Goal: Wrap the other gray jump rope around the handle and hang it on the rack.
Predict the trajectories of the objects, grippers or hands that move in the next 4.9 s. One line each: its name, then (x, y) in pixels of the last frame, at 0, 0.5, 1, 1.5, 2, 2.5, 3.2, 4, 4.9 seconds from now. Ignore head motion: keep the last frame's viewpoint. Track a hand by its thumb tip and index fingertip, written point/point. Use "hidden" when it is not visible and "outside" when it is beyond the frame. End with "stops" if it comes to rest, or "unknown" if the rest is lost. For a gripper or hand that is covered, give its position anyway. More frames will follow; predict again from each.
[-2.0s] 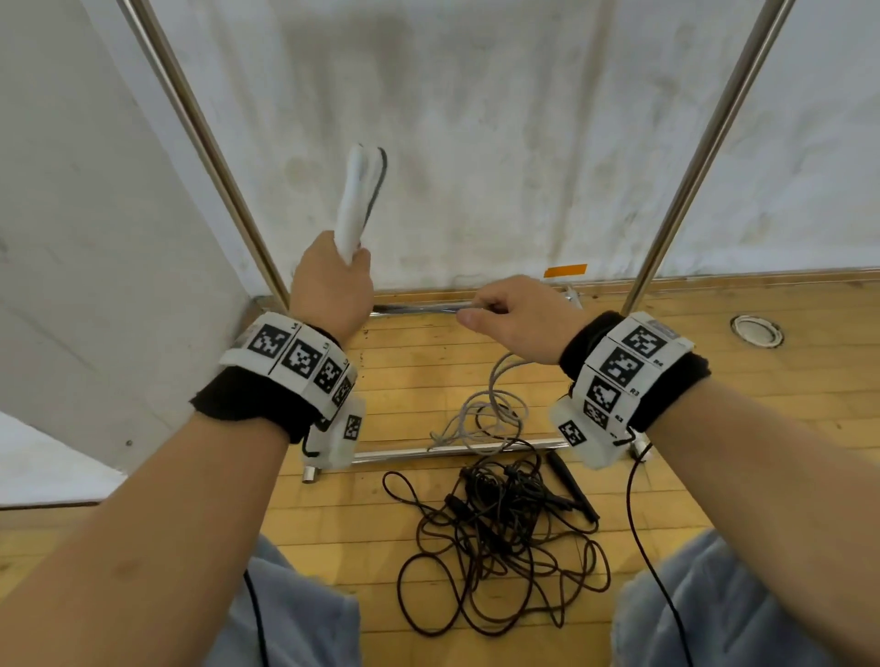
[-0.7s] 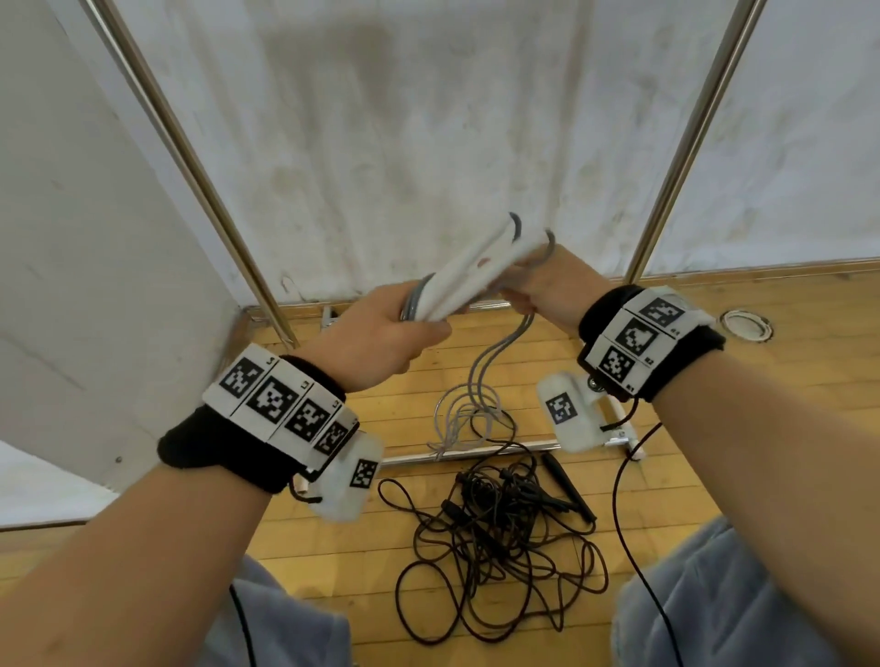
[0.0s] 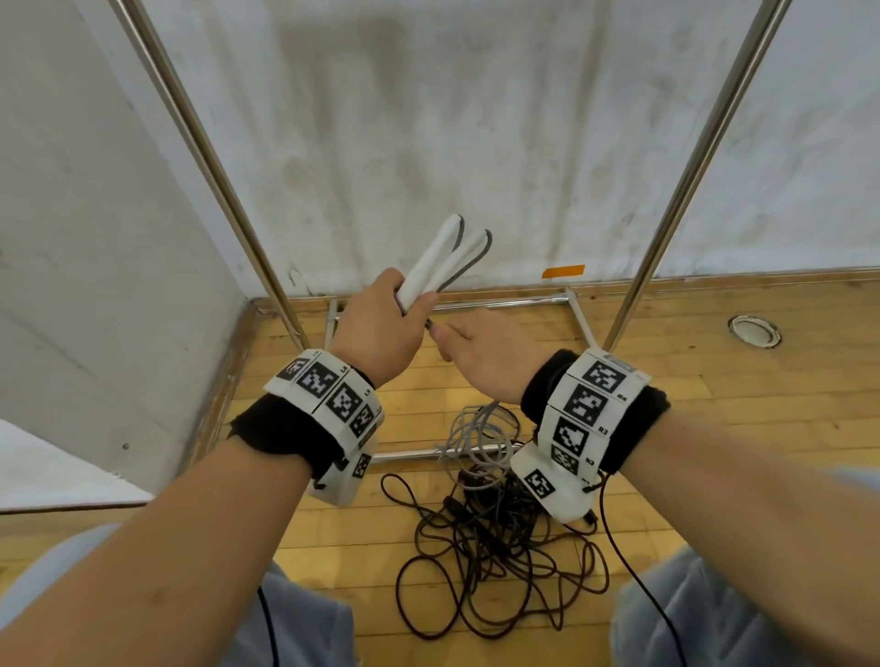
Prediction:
gray jump rope with white handles: (421, 279) (426, 278) (443, 308) (433, 331) (470, 328) (445, 277) (438, 285) (411, 291) (446, 350)
left hand: (431, 287)/(411, 297) (433, 283)/(413, 297) (425, 334)/(415, 318) (417, 344)/(401, 335) (463, 354)/(454, 342) (454, 299)/(430, 266) (452, 285)/(421, 293) (419, 297)/(396, 299) (447, 356)/(436, 338)
right hand: (431, 322)/(453, 360) (449, 315)/(470, 352) (423, 336)/(449, 374) (466, 289)/(485, 320) (505, 264)/(542, 299) (446, 302)/(475, 341) (450, 316)/(471, 363) (435, 327)/(469, 367) (450, 312)/(457, 344)

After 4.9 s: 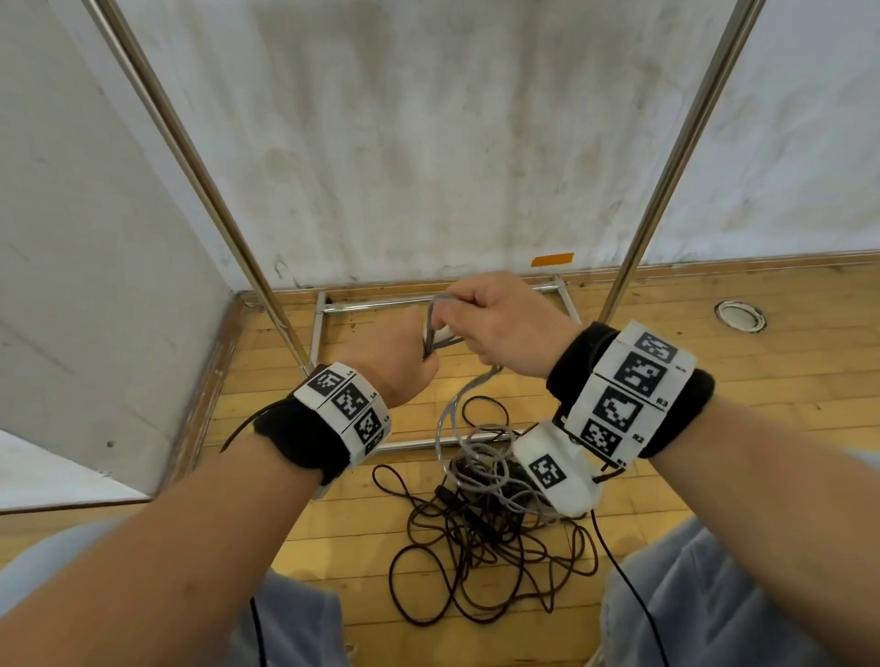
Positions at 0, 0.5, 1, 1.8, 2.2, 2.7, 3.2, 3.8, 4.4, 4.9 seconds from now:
gray jump rope with white handles: (432, 340) (453, 343) (458, 316) (401, 238) (411, 235) (391, 280) (413, 307) (458, 332) (465, 302) (435, 228)
left hand: (434, 346)/(423, 328) (441, 356)/(441, 346) (449, 334)/(445, 324) (402, 246)/(394, 242) (414, 242)/(403, 243) (394, 288)/(381, 267) (407, 325)/(402, 310) (448, 344)/(445, 342) (479, 334)/(463, 319) (450, 230)/(427, 226)
right hand: (434, 300)/(442, 333) (476, 248)/(508, 283) (496, 285)/(506, 305) (422, 318)/(443, 354) (417, 326)/(404, 334) (427, 303)/(454, 340) (423, 321)/(433, 350) (469, 264)/(504, 290) (500, 249)/(508, 264) (473, 249)/(473, 288)

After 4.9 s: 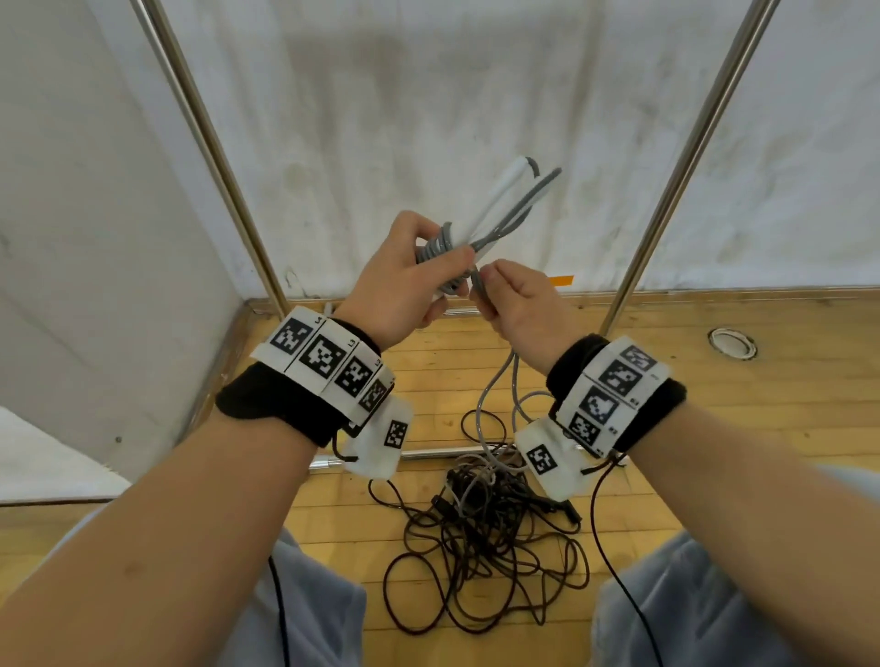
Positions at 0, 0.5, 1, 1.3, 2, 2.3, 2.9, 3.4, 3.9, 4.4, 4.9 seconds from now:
gray jump rope with white handles: (451, 245) (466, 249) (431, 242) (415, 264) (458, 334) (476, 351) (489, 342) (453, 279) (441, 261) (436, 264) (416, 288)
left hand: (465, 247)/(445, 243) (477, 249)/(462, 250) (446, 244)/(437, 233) (424, 269)/(404, 255) (460, 353)/(445, 334) (481, 359)/(460, 353) (526, 349)/(489, 351) (467, 259)/(451, 286) (430, 235)/(438, 249) (433, 228)/(431, 244) (429, 292)/(405, 279)
right hand: (483, 266)/(483, 300) (482, 301)/(477, 308) (475, 287)/(480, 322) (460, 304)/(474, 342) (485, 289)/(478, 319) (508, 269)/(517, 299) (505, 277)/(528, 311) (480, 287)/(504, 340) (467, 305)/(471, 325) (459, 314)/(457, 349) (457, 304)/(489, 343)

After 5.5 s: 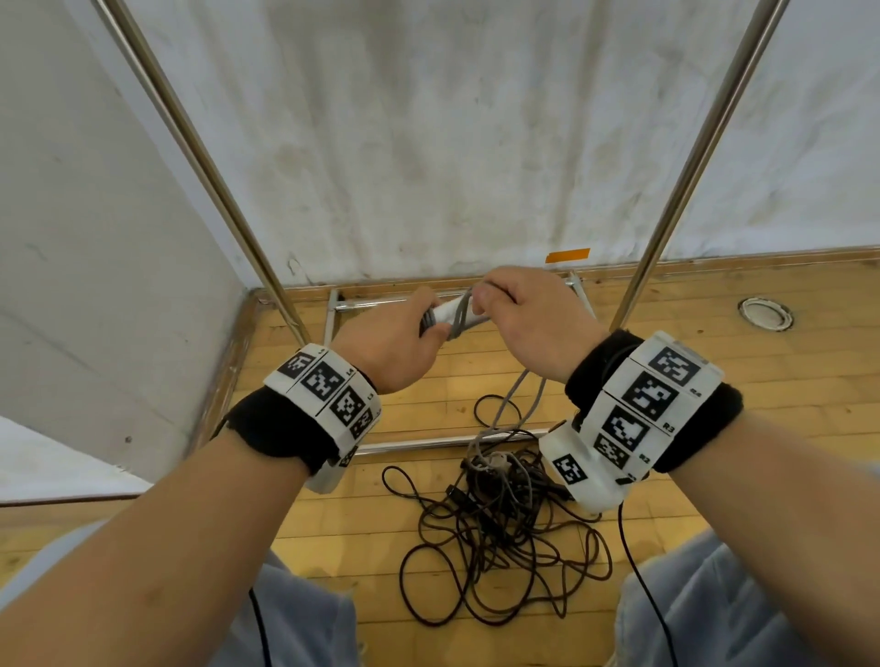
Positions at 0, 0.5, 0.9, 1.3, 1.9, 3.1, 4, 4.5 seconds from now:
gray jump rope with white handles: (448, 316) (479, 341) (477, 310) (437, 255) (445, 255) (434, 299) (498, 339) (451, 275)
left hand: (446, 319)/(433, 316) (489, 349)/(474, 345) (506, 325)/(488, 303) (463, 253)/(453, 243) (477, 249)/(461, 244) (453, 312)/(428, 281) (528, 348)/(502, 345) (455, 238)/(459, 264)
right hand: (477, 279)/(475, 313) (481, 254)/(503, 288) (518, 293)/(529, 306) (481, 295)/(478, 322) (453, 305)/(446, 342) (460, 318)/(473, 350) (502, 269)/(547, 309) (493, 272)/(487, 298)

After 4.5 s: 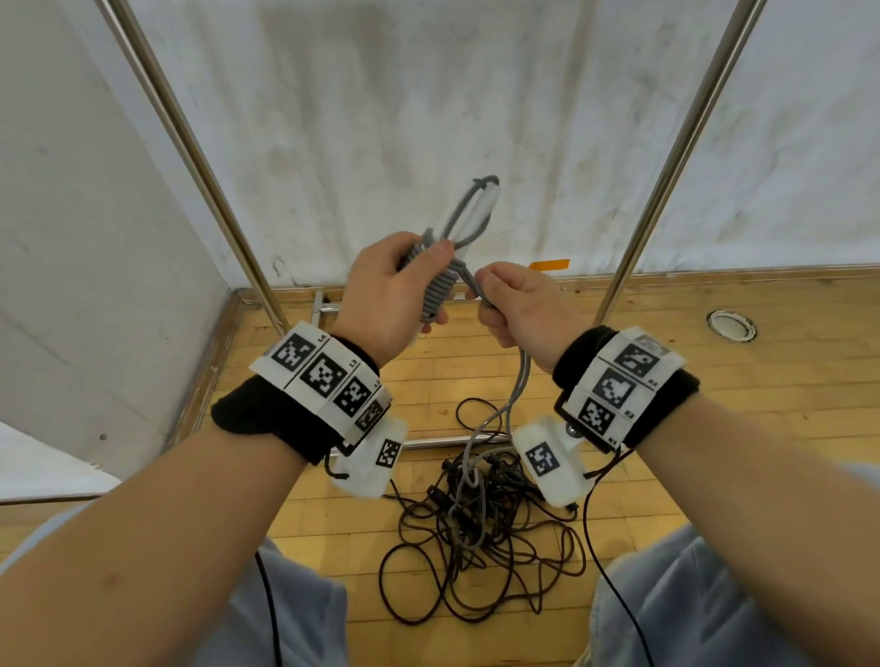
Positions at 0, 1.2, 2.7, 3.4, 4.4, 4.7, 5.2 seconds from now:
gray jump rope with white handles: (439, 275) (407, 260) (481, 348) (441, 269) (399, 253) (404, 278) (444, 326)
left hand: (443, 240)/(446, 265) (429, 251)/(423, 245) (512, 362)/(475, 357) (469, 261)/(459, 278) (425, 243)/(419, 238) (425, 277)/(412, 264) (460, 336)/(447, 327)
right hand: (478, 274)/(471, 298) (454, 284)/(469, 331) (486, 266)/(503, 304) (479, 273)/(490, 312) (455, 307)/(450, 323) (451, 308)/(472, 347) (479, 304)/(490, 336)

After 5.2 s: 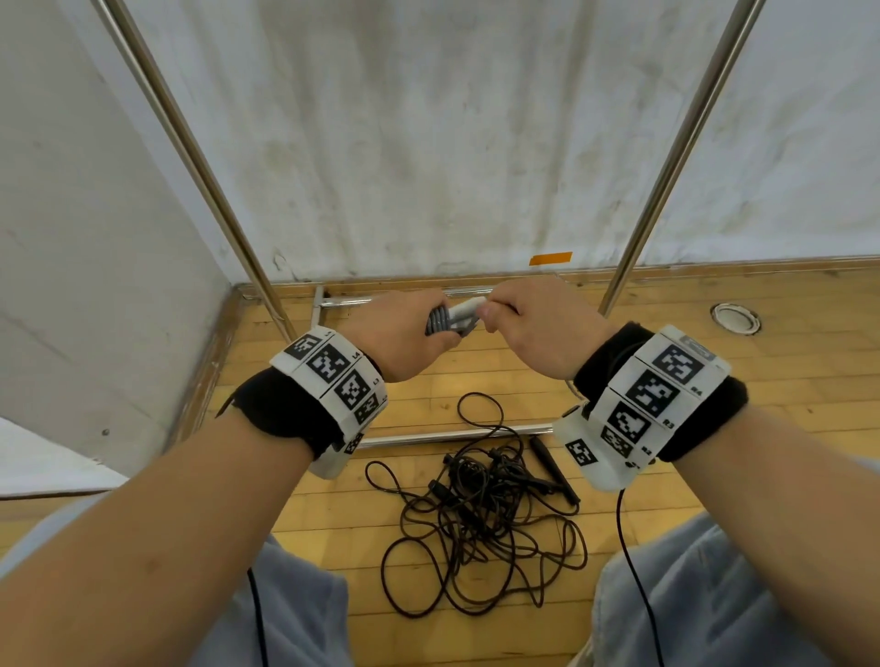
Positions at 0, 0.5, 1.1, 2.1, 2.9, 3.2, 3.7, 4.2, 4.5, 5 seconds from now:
gray jump rope with white handles: (443, 320) (471, 333) (431, 261) (414, 271) (461, 334) (468, 333) (459, 287) (438, 269) (415, 279) (418, 300)
left hand: (459, 330)/(446, 320) (505, 348)/(478, 337) (465, 249)/(445, 264) (443, 270)/(423, 262) (479, 347)/(492, 311) (504, 347)/(475, 332) (499, 289)/(474, 290) (473, 259)/(462, 263) (446, 282)/(430, 256) (436, 307)/(416, 293)
right hand: (479, 297)/(489, 329) (480, 273)/(500, 310) (471, 275)/(460, 299) (442, 287)/(477, 324) (472, 295)/(502, 324) (465, 290)/(499, 312) (484, 266)/(485, 278) (464, 296)/(458, 322) (461, 295)/(456, 324) (454, 321)/(468, 349)

